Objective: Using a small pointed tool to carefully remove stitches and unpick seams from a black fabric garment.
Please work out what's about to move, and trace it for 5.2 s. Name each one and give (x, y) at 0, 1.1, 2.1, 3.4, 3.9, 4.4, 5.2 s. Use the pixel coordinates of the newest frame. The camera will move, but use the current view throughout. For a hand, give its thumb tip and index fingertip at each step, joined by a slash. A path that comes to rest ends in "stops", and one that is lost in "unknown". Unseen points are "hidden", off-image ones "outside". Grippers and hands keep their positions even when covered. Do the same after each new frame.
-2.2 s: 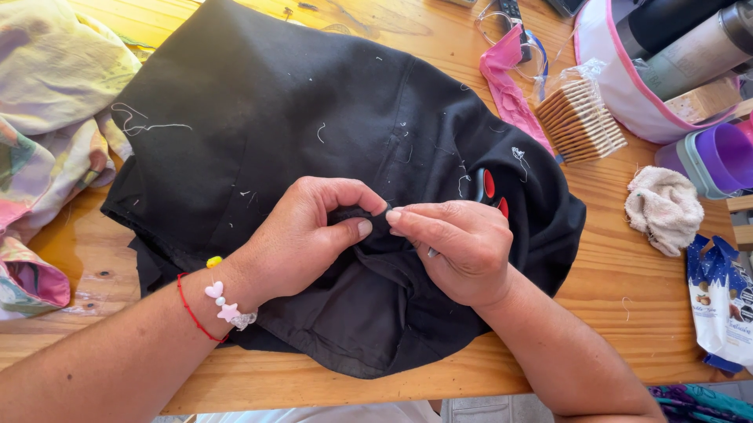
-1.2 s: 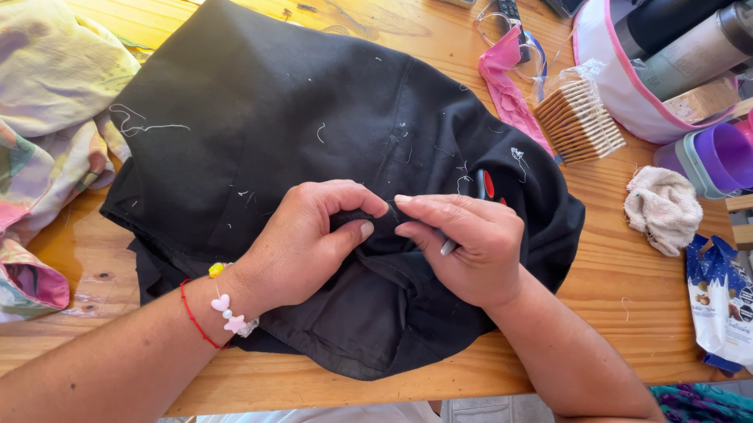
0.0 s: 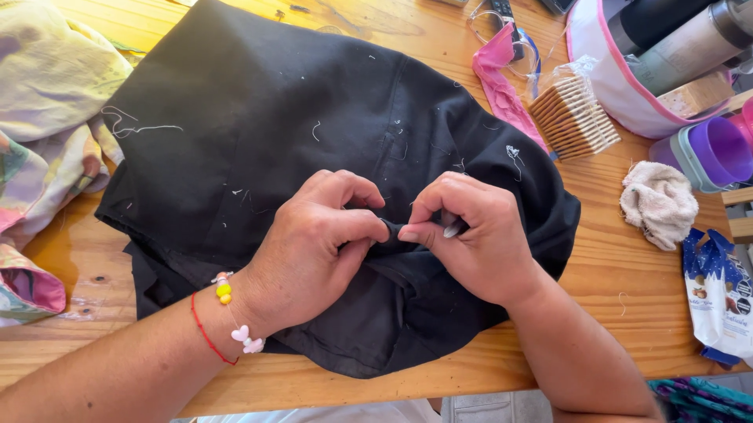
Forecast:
small grey thread snips: (453, 229) (445, 256) (399, 270) (434, 257) stops
left hand: (362, 228)/(383, 243) (409, 262)/(378, 246) (360, 200)/(358, 222) (371, 222)/(388, 221) stops
right hand: (396, 229)/(422, 229) (404, 242)/(416, 244) (375, 277)/(390, 243) (388, 229)/(392, 214) (400, 215)/(394, 221) (405, 219)/(394, 232) (399, 223)/(401, 234)

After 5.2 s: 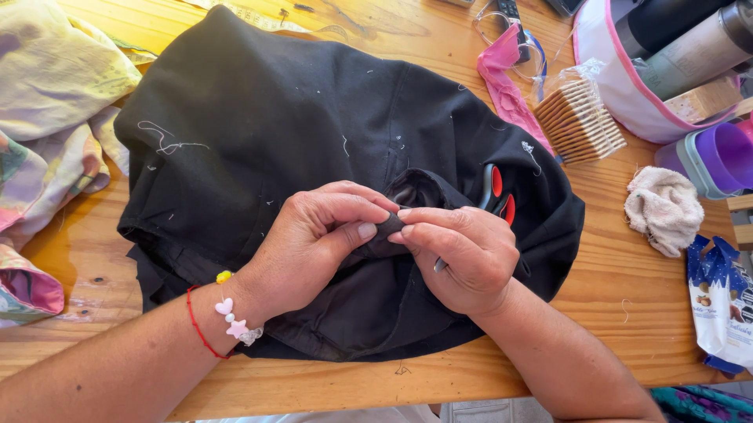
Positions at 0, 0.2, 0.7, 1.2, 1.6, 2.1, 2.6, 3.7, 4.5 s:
left hand: (374, 223)/(395, 227) (375, 224)/(397, 225) (375, 225)/(396, 226) (375, 223)/(396, 227) (371, 222)/(393, 229) (375, 224)/(396, 228) (375, 225)/(393, 230) (367, 202)/(379, 195) (375, 214)/(385, 209)
right hand: (402, 225)/(405, 236) (397, 223)/(399, 227) (399, 227)/(405, 236) (393, 235)/(417, 238) (392, 236)/(419, 236) (393, 232)/(409, 229) (403, 223)/(401, 221) (450, 168)/(441, 128) (408, 203)/(398, 212)

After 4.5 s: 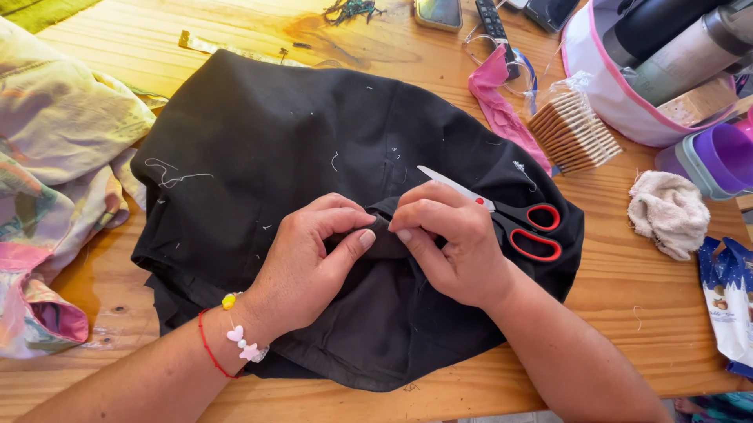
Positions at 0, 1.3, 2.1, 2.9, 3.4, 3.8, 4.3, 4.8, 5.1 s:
left hand: (372, 233)/(383, 228) (367, 231)/(383, 229) (368, 234)/(364, 226) (373, 229)/(369, 209) (362, 235)/(369, 234) (362, 236)/(370, 236) (362, 238)/(372, 235) (360, 236)/(375, 234) (365, 242)/(380, 251)
right hand: (402, 221)/(394, 230) (403, 209)/(406, 221) (400, 207)/(381, 176) (373, 243)/(388, 247) (384, 236)/(386, 223) (390, 236)/(386, 242) (395, 232)/(395, 232) (385, 230)/(387, 231) (412, 206)/(411, 220)

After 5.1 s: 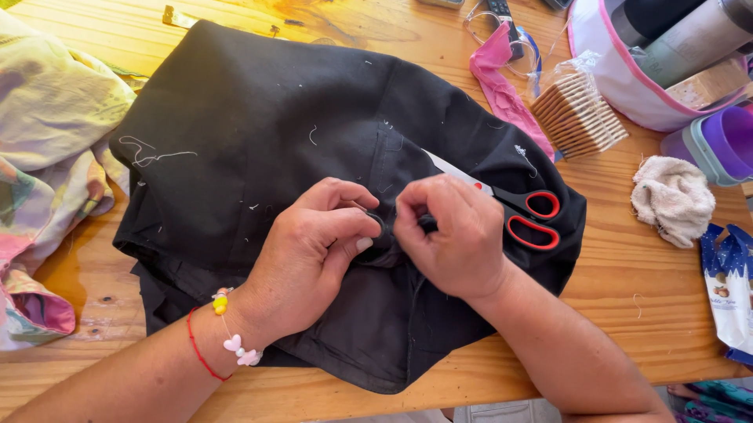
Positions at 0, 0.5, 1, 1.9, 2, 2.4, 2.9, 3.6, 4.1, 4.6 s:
left hand: (362, 232)/(378, 242) (360, 228)/(378, 235) (365, 237)/(371, 241) (371, 244)/(372, 248) (366, 222)/(362, 223) (342, 219)/(351, 190) (373, 239)/(381, 230) (373, 231)/(380, 222) (371, 228)/(377, 219) (377, 233)/(380, 227)
right hand: (411, 195)/(410, 209) (368, 250)/(385, 219) (384, 227)/(394, 238) (438, 180)/(439, 201) (403, 207)/(425, 198) (430, 202)/(419, 204) (454, 155)/(445, 155) (411, 202)/(413, 195) (389, 219)/(395, 227) (400, 211)/(393, 222)

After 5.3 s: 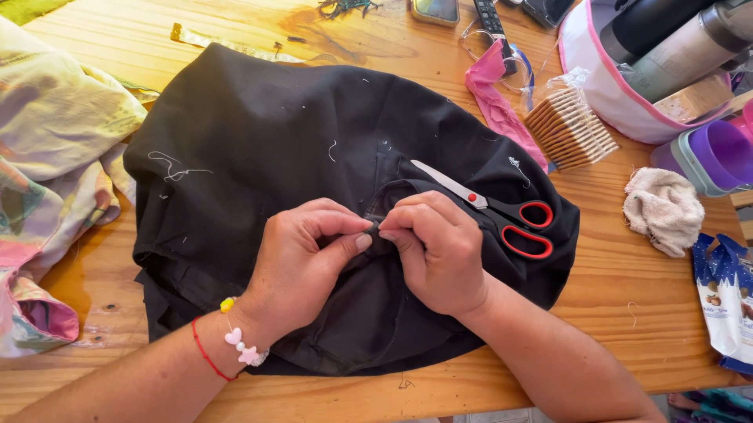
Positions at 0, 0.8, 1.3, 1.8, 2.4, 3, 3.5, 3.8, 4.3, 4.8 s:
small grey thread snips: hidden (460, 146) (414, 240) (410, 237) (401, 236) (392, 228) (406, 229) (408, 230) (393, 234) (422, 229)
left hand: (370, 239)/(375, 232) (358, 227)/(363, 221) (359, 229)/(368, 233) (361, 233)/(370, 240) (363, 236)/(371, 240) (359, 232)/(368, 235) (350, 224)/(361, 227) (353, 227)/(365, 227) (357, 234)/(367, 236) (361, 238)/(373, 239)
right hand: (389, 218)/(388, 228) (461, 160)/(460, 146) (414, 244)/(410, 246) (401, 246)/(398, 241) (398, 240)/(398, 240) (400, 224)/(394, 239) (403, 230)/(410, 236) (397, 239)/(404, 241) (394, 232)/(392, 243) (404, 242)/(382, 187)

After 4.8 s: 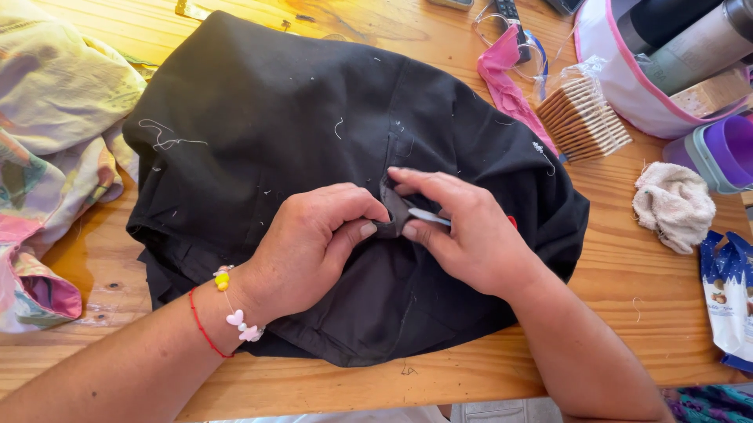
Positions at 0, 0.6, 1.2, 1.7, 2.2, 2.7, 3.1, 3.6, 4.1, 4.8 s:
small grey thread snips: (429, 216) (468, 175) (409, 298) (430, 278) (430, 278) (444, 265) (430, 221) (430, 251) (463, 216) (437, 247)
left hand: (368, 224)/(381, 225) (341, 221)/(372, 226) (365, 217)/(344, 231) (371, 223)/(385, 229) (370, 225)/(382, 230) (370, 226)/(384, 230) (367, 223)/(374, 235) (370, 231)/(364, 244) (371, 231)/(372, 244) (377, 236)/(378, 246)
right hand: (411, 229)/(390, 173) (444, 178)/(447, 168) (380, 298)/(380, 294) (401, 226)/(384, 225) (405, 227)/(386, 230) (391, 242)/(407, 227) (412, 222)/(407, 181) (398, 218)/(395, 219) (420, 192)/(418, 198) (403, 219)/(402, 223)

